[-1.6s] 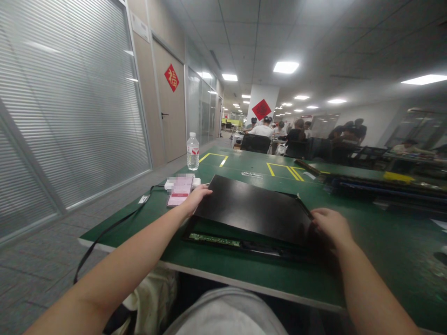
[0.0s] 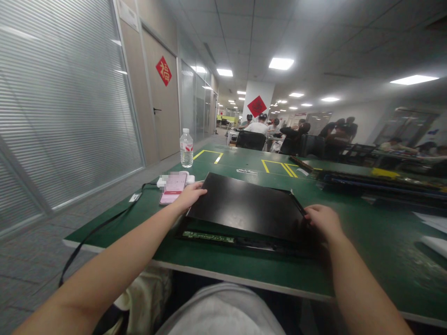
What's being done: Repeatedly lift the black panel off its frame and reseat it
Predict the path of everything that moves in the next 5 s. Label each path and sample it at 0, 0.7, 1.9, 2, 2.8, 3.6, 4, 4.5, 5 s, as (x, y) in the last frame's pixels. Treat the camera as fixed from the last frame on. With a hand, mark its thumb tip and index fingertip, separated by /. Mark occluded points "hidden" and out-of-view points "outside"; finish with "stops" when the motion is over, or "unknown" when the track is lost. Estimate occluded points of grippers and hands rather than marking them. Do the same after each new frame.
left hand: (209, 192)/(210, 187) (206, 199)/(204, 201) (206, 201)/(203, 203) (206, 201)/(203, 203) (207, 202)/(205, 197) (206, 231)/(221, 208) (199, 235)/(221, 209) (199, 233)/(221, 209) (203, 200)/(206, 195)
right hand: (307, 210)/(304, 211) (307, 209)/(304, 211) (308, 210)/(306, 212) (308, 211)/(306, 212) (306, 211)/(304, 213) (296, 218)/(290, 211) (295, 218)/(290, 211) (297, 216)/(290, 213) (308, 220)/(302, 217)

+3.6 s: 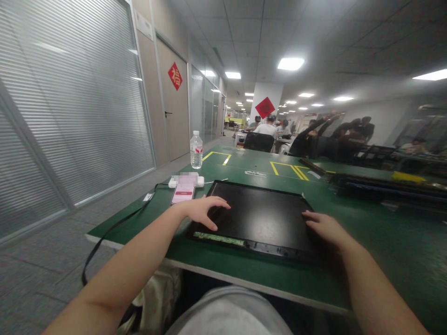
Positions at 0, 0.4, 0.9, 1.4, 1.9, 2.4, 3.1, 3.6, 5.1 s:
left hand: (215, 232)/(230, 210) (209, 235)/(230, 210) (209, 234)/(230, 210) (212, 201)/(215, 196) (207, 200)/(213, 200) (204, 201)/(213, 200) (206, 200)/(214, 197) (206, 201)/(214, 198) (221, 196)/(220, 190)
right hand: (307, 223)/(301, 215) (307, 223)/(300, 215) (308, 221)/(301, 217) (321, 225)/(313, 222) stops

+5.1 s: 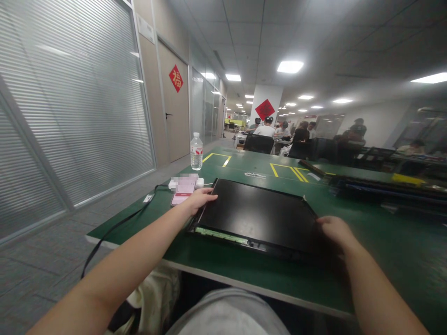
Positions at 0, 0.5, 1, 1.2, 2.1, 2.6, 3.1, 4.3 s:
thin black rectangular panel: (258, 209) (259, 209) (260, 207) (262, 205) (270, 199) (292, 197) (344, 198) (343, 207)
left hand: (221, 198)/(220, 191) (222, 198)/(220, 189) (223, 197)/(223, 185) (223, 194)/(224, 182) (213, 177)/(219, 178) (219, 190)/(219, 183) (222, 212)/(226, 203) (221, 211)/(222, 203)
right hand: (323, 230)/(314, 224) (320, 229)/(314, 224) (321, 228)/(314, 224) (320, 224)/(315, 220) (328, 203)/(324, 205) (344, 206)/(345, 208) (363, 208)/(361, 209) (348, 221)/(358, 217)

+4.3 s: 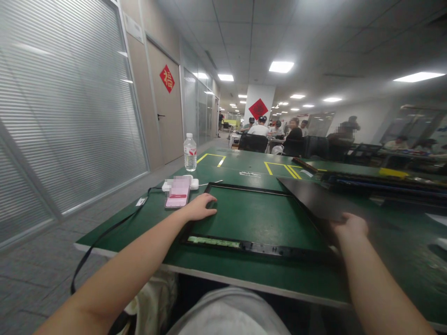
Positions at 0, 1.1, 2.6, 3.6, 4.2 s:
thin black rectangular panel: (334, 202) (329, 200) (279, 194) (252, 195) (246, 195)
left hand: (216, 211)/(217, 203) (216, 211)/(217, 204) (213, 187)/(215, 187) (207, 186)/(209, 182) (205, 185)/(208, 176)
right hand: (339, 215)/(348, 210) (333, 214)/(335, 209) (338, 202)/(340, 200) unknown

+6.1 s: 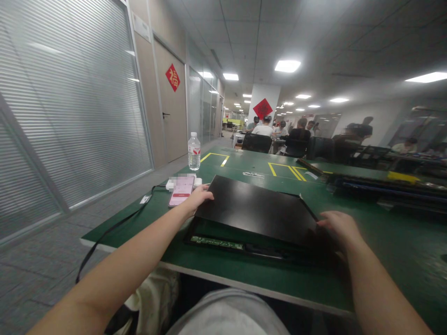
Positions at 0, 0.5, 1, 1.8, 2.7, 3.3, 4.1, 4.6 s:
left hand: (214, 198)/(214, 191) (219, 200)/(213, 191) (222, 199)/(213, 191) (220, 199)/(215, 191) (221, 201)/(218, 192) (219, 191)/(219, 188) (214, 199)/(213, 197) (218, 204)/(211, 203)

